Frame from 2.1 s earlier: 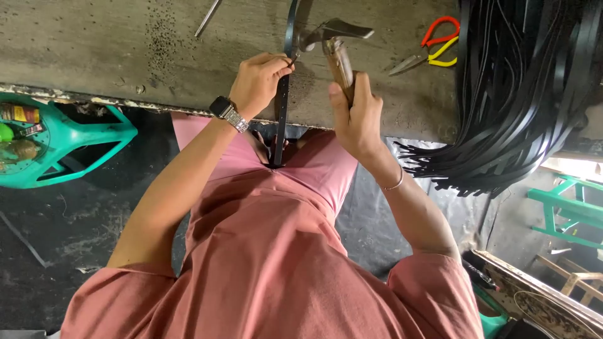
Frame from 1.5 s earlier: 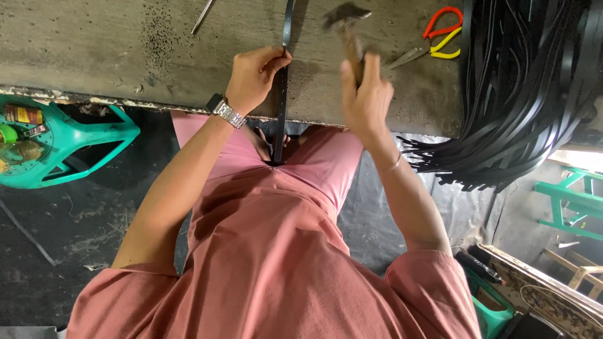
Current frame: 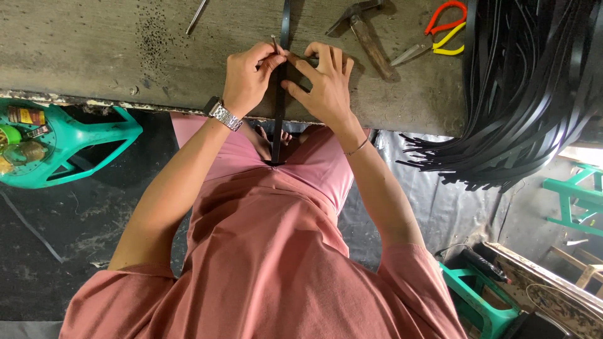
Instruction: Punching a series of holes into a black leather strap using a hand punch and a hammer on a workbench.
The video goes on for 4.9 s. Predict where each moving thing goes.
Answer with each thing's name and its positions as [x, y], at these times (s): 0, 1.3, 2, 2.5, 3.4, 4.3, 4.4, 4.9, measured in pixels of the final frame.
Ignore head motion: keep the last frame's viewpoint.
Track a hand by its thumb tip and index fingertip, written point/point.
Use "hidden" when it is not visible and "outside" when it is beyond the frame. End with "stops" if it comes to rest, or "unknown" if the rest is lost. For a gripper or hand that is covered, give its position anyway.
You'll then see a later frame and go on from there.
wooden-handled hammer: [366, 36] [351, 39] [329, 65] [368, 40] [368, 40] [368, 40] [368, 40] [366, 34]
thin metal hand punch: [276, 45] [287, 59] [285, 59] [285, 59] [265, 46] [275, 47] [275, 47] [285, 58]
left hand: [283, 55]/[284, 52] [288, 61]/[284, 67] [285, 61]/[284, 68] [288, 69]/[286, 64] [277, 51]/[276, 54] [282, 58]/[283, 56] [283, 58]/[283, 55] [290, 68]/[287, 68]
right hand: [283, 81]/[296, 68] [348, 69]/[359, 83] [329, 91]/[340, 109] [327, 66]/[319, 62] [279, 98]/[289, 60] [279, 91]/[287, 54] [279, 91]/[287, 55] [366, 53]/[380, 50]

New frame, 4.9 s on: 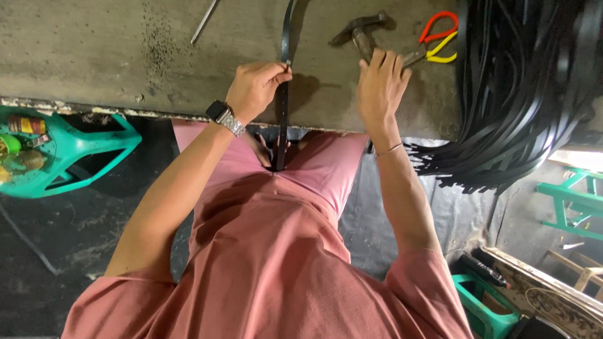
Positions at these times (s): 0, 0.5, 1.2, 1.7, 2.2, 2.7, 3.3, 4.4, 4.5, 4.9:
wooden-handled hammer: [364, 43] [316, 75] [367, 34] [358, 47] [358, 47] [358, 47] [358, 47] [324, 66] [319, 68] [352, 32]
thin metal hand punch: [287, 67] [289, 72] [289, 70] [288, 71] [266, 47] [272, 51] [278, 52] [288, 62] [284, 68] [288, 62]
left hand: [292, 76]/[289, 76] [292, 76]/[287, 78] [290, 78]/[288, 74] [290, 76]/[291, 78] [279, 51]/[272, 51] [278, 56]/[279, 58] [280, 60]/[283, 60] [287, 69]/[285, 69] stops
right hand: [364, 62]/[376, 59] [316, 99]/[329, 100] [361, 54]/[380, 53] [285, 87]/[292, 76] [282, 88]/[287, 60] [279, 88]/[288, 63] [280, 88]/[290, 62] [365, 102]/[361, 91] [326, 86]/[346, 97] [336, 61]/[359, 36]

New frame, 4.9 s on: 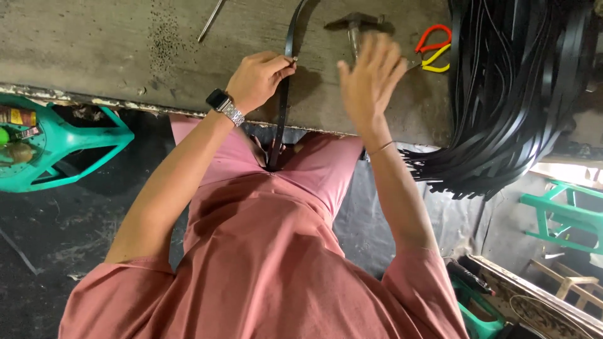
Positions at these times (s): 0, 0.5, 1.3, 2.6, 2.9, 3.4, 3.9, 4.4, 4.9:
wooden-handled hammer: [356, 36] [359, 47] [359, 47] [346, 65] [408, 72] [380, 40] [359, 49] stops
thin metal hand punch: [293, 61] [261, 29] [282, 51] [293, 62] [296, 63] [296, 62] [288, 60] [275, 46] [282, 53]
left hand: [293, 69]/[292, 68] [268, 33]/[274, 44] [287, 58]/[289, 59] [290, 67]/[290, 70] [290, 68]/[292, 69] [293, 67]/[291, 70] [289, 64]/[290, 68] [283, 48]/[285, 53] [285, 62]/[288, 65]
right hand: [339, 63]/[362, 40] [283, 83]/[290, 70] [280, 92]/[290, 59] [338, 91]/[345, 96] [369, 99]/[371, 97] [370, 60]/[384, 68] [286, 79]/[289, 59] [282, 94]/[293, 64] [281, 96]/[291, 61]

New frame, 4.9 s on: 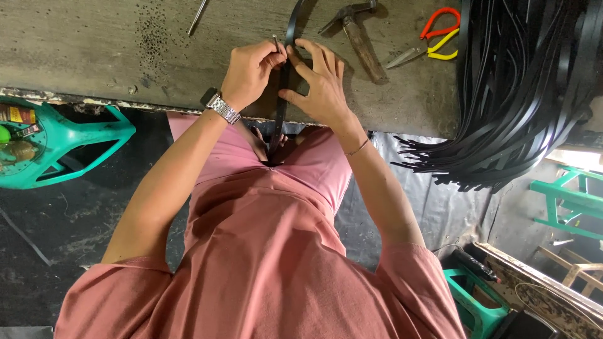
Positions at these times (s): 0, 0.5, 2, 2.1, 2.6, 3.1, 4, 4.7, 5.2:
wooden-handled hammer: [359, 39] [359, 39] [359, 39] [359, 39] [359, 39] [359, 39] [357, 30] [319, 60] [361, 25]
thin metal hand punch: [277, 45] [279, 45] [276, 46] [277, 46] [280, 48] [282, 51] [285, 56] stops
left hand: [280, 55]/[284, 58] [280, 56]/[286, 57] [280, 53]/[282, 59] [279, 54]/[283, 58] [285, 57]/[284, 57] [287, 59]/[283, 60] [288, 64]/[283, 64] stops
right hand: [277, 92]/[287, 54] [278, 92]/[292, 72] [278, 91]/[286, 61] [279, 90]/[286, 60] [279, 91]/[288, 64] [279, 90]/[285, 58] [350, 50]/[360, 56] [356, 92]/[366, 102] [354, 43]/[370, 37]

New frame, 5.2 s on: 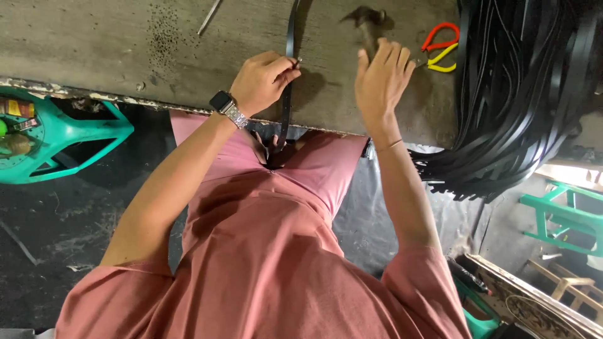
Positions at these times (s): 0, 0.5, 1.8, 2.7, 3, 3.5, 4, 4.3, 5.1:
wooden-handled hammer: [368, 35] [365, 43] [365, 43] [328, 56] [430, 95] [377, 39] [361, 46] stops
thin metal hand punch: [297, 62] [283, 45] [290, 41] [297, 56] [296, 52] [295, 50] [266, 18] [259, 36] hidden
black leather strap: [287, 85] [288, 75] [290, 70] [288, 79] [288, 79] [288, 79] [289, 67] [290, 66] [283, 68]
left hand: [297, 70]/[293, 65] [283, 49]/[287, 58] [289, 49]/[293, 50] [294, 56]/[298, 54] [293, 56]/[293, 60] [294, 56]/[292, 58] [260, 4]/[273, 28] [265, 34]/[255, 50] [292, 51]/[275, 44]
right hand: [361, 51]/[376, 46] [290, 76]/[296, 68] [289, 77]/[301, 62] [325, 81]/[339, 85] [364, 86]/[365, 107] [368, 50]/[385, 44] [285, 76]/[292, 56] [294, 72]/[294, 50] [307, 73]/[295, 57]

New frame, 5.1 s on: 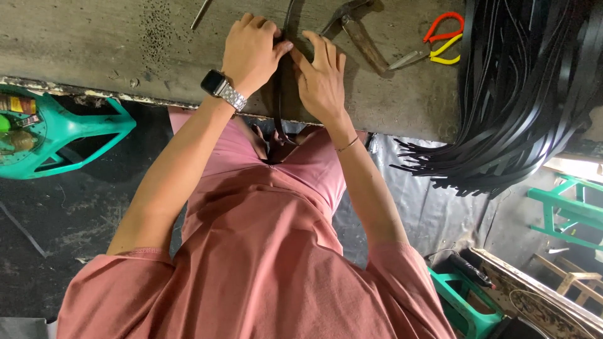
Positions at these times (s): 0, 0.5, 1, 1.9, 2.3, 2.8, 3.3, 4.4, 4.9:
black leather strap: [281, 61] [261, 52] [260, 57] [309, 54] [316, 38] outside outside outside outside
left hand: [290, 44]/[272, 36] [269, 12]/[270, 18] [280, 28]/[279, 32] [297, 69]/[307, 48] [307, 66]/[313, 64] outside outside outside outside
right hand: [305, 66]/[293, 50] [280, 113]/[275, 85] [279, 115]/[284, 113] [315, 48]/[302, 36] [325, 41]/[306, 25] [321, 64]/[312, 78] outside outside outside

